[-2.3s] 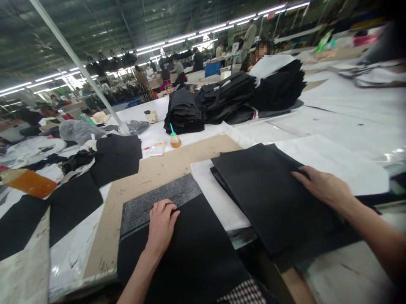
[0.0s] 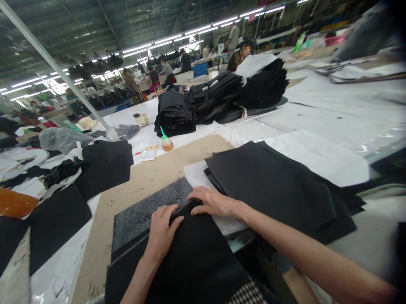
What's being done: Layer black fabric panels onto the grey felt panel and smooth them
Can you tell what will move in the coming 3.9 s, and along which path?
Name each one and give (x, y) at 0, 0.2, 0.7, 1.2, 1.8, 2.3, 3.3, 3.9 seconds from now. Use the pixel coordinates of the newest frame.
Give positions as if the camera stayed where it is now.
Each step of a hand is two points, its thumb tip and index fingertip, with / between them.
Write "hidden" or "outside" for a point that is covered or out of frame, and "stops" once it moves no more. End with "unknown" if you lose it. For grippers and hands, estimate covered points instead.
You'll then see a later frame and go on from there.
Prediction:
black fabric panel: (181, 262) (182, 262) (180, 263) (179, 264) (173, 273) (172, 275) (172, 280) (170, 281)
left hand: (180, 216)/(180, 208) (177, 213)/(180, 210) (176, 216)/(184, 210) (178, 217)/(184, 211) (155, 232)/(161, 227) (155, 237)/(162, 229) (119, 263)/(128, 251) (109, 274)/(120, 257)
right hand: (192, 213)/(188, 202) (192, 202)/(189, 205) (193, 206)/(193, 208) (196, 206)/(191, 205) (185, 221)/(174, 216) (169, 231)/(163, 227) (144, 253)/(135, 247) (129, 263)/(121, 257)

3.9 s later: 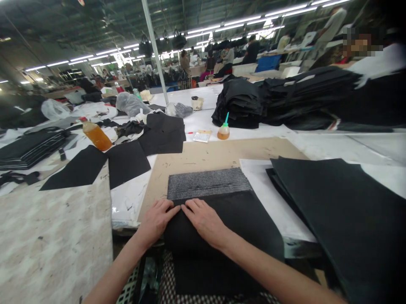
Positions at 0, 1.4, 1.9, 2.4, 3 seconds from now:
black fabric panel: (222, 245) (227, 240) (237, 247) (382, 264) outside
black fabric panel: hidden hidden hidden (229, 245) (238, 235)
left hand: (171, 214)/(180, 206) (180, 215)/(181, 207) (185, 231)/(181, 232) (216, 199)/(214, 195) (238, 195)/(238, 193)
right hand: (189, 214)/(183, 206) (224, 209)/(215, 202) (227, 224)/(225, 210) outside/(375, 187) (348, 196)/(338, 182)

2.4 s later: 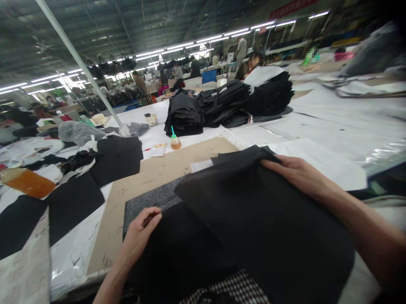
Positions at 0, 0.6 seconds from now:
black fabric panel: (266, 224) (283, 192)
black fabric panel: (174, 258) (188, 242)
left hand: (159, 215)/(161, 211) (186, 201)/(185, 200)
right hand: (265, 163)/(255, 167) (250, 177)/(243, 168)

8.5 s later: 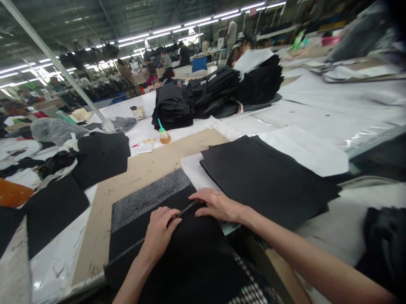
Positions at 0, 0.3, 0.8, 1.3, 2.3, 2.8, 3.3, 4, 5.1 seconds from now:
black fabric panel: (181, 262) (180, 262) (182, 265) (177, 266) (176, 281) (172, 286) (169, 291) (169, 290) (173, 285)
left hand: (179, 218)/(181, 214) (178, 217)/(181, 213) (175, 219)/(185, 214) (177, 222)/(184, 214) (152, 241)/(161, 231) (148, 245)/(156, 233) (127, 260)/(138, 248) (106, 272)/(119, 259) (94, 293)/(108, 271)
right hand: (195, 213)/(189, 200) (193, 204)/(193, 207) (199, 210)/(194, 212) (200, 212)/(189, 207) (189, 226)/(173, 218) (166, 238)/(157, 231) (165, 241)/(149, 236) (143, 257)/(127, 251) (126, 270)/(112, 265)

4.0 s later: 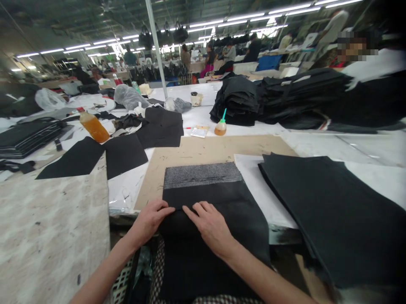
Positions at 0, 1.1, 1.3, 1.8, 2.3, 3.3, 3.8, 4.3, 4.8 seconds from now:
black fabric panel: (214, 253) (218, 252) (219, 252) (223, 257) (235, 256) (370, 227) (385, 220) stops
black fabric panel: (206, 193) (206, 193) (206, 193) (206, 193) (206, 193) (221, 219) stops
left hand: (166, 213)/(175, 209) (155, 222)/(166, 213) (147, 222)/(159, 216) (176, 216)/(177, 209) (181, 225)/(178, 225) (232, 184)/(232, 182) (234, 184)/(235, 185) (235, 191)/(238, 194) (237, 189)/(241, 185)
right hand: (195, 218)/(185, 207) (181, 219)/(172, 210) (182, 220)/(172, 211) (224, 215)/(212, 204) (235, 215)/(231, 202) (392, 200)/(390, 191) (247, 190)/(241, 177) (244, 190)/(240, 177) (244, 190)/(243, 186)

